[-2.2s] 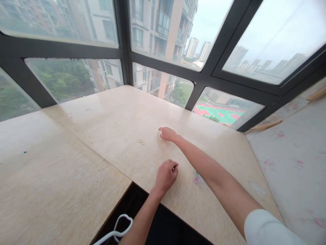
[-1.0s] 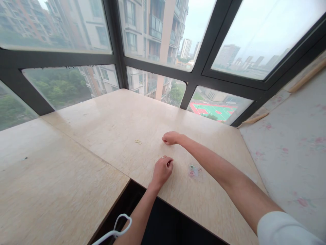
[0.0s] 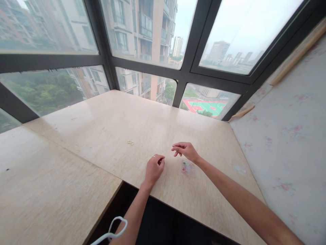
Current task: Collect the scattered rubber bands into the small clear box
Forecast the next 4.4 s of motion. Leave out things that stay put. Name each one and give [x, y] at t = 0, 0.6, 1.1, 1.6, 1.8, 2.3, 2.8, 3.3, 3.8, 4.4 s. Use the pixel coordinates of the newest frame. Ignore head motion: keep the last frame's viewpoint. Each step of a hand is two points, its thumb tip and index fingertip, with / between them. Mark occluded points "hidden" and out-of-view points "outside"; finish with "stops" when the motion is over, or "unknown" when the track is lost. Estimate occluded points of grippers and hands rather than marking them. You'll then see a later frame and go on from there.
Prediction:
yellow rubber band: [172, 151] [193, 163] [198, 169] [195, 168] [195, 170] [194, 171] [194, 171] hidden hidden hidden
left hand: [163, 159]/[166, 159] [164, 159]/[166, 160] [165, 160]/[167, 160] [165, 160]/[167, 160] [165, 160]/[167, 160] [165, 160]/[167, 160] [165, 159]/[167, 159] [138, 146]/[137, 143] [130, 145]/[132, 145] [132, 145]/[132, 146]
right hand: [173, 147]/[172, 145] [195, 159]/[196, 166] [202, 169]/[200, 168] [199, 167]/[201, 176] [197, 167]/[203, 179] [199, 169]/[198, 169] [212, 171]/[210, 175] [215, 174]/[212, 177] [213, 176]/[210, 178] [213, 175]/[210, 177]

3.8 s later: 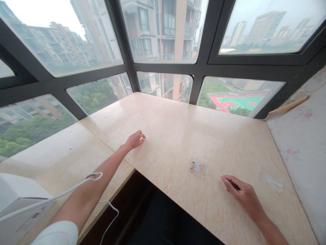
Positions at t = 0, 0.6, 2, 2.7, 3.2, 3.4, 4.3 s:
yellow rubber band: [144, 140] [145, 139] [201, 166] [204, 170] [203, 172] stops
left hand: [143, 139]/[145, 140] [144, 140]/[145, 140] [203, 160]/[201, 171] [206, 170]/[204, 172] [204, 171]/[203, 170] [204, 172]/[204, 171] [179, 158]/[179, 158]

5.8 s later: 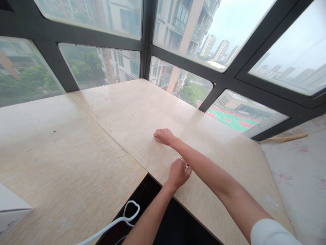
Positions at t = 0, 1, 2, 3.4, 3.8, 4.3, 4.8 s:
yellow rubber band: [155, 138] [160, 140] [217, 170] [221, 185] [217, 185] stops
left hand: [188, 167]/[188, 170] [190, 165]/[190, 168] [190, 163]/[190, 167] stops
right hand: [156, 137]/[156, 139] [163, 141]/[163, 142] [223, 165]/[224, 174] [238, 189]/[233, 192] [232, 186]/[225, 181] [231, 184]/[226, 182] [238, 188]/[232, 187]

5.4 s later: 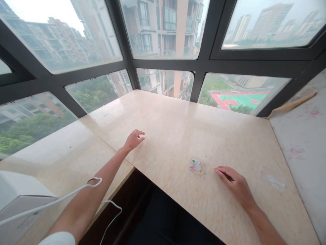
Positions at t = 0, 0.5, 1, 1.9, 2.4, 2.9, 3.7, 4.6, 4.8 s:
clear plastic lid with white label: [275, 181] [275, 181] [275, 181] [275, 181] [275, 181] [275, 181] [275, 181] [271, 172] [267, 168]
yellow rubber band: [146, 137] [147, 138] [147, 137] [204, 161] [205, 169] [205, 170] hidden hidden hidden
left hand: [145, 138]/[145, 135] [145, 138]/[147, 138] [146, 137]/[148, 138] [201, 159]/[202, 161] [202, 166]/[206, 166] [191, 162]/[194, 161] [192, 169]/[195, 150] stops
right hand: [219, 171]/[216, 172] [219, 171]/[217, 172] [219, 171]/[217, 172] [219, 169]/[216, 170] [219, 169]/[216, 170] [219, 170]/[216, 171] [233, 168]/[232, 169] [258, 175]/[267, 156] [251, 171]/[264, 150]

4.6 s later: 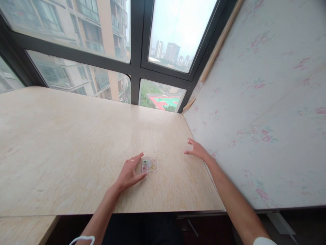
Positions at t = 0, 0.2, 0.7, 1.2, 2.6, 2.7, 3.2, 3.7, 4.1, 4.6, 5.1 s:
clear plastic lid with white label: [190, 148] [187, 146] [168, 157] [157, 162] [150, 164] stops
left hand: [145, 172]/[144, 153] [145, 171]/[144, 153] [148, 178]/[140, 159] [160, 174]/[148, 154] [151, 173]/[147, 153] [150, 171]/[147, 152] [149, 171]/[146, 154] stops
right hand: [185, 152]/[186, 138] [181, 152]/[184, 135] [183, 156]/[171, 142] [172, 161]/[161, 147] [157, 173]/[152, 152] [157, 171]/[154, 150] [155, 171]/[153, 151] [154, 171]/[153, 152] [154, 171]/[152, 152] [154, 171]/[152, 152] [154, 173]/[152, 155]

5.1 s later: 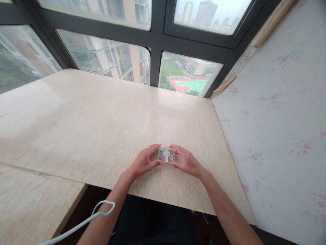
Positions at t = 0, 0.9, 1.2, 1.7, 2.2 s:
small clear plastic box: [166, 156] [165, 157] [166, 156] [203, 156] [209, 160]
clear plastic lid with white label: [166, 154] [165, 155] [166, 155] [203, 155] [210, 158]
left hand: [164, 163]/[162, 145] [161, 162]/[163, 148] [161, 162]/[162, 148] [158, 156]/[157, 149] [156, 155]/[157, 151]
right hand: [171, 164]/[170, 144] [169, 164]/[168, 144] [169, 164]/[168, 145] [207, 163]/[208, 147] [217, 163]/[215, 152]

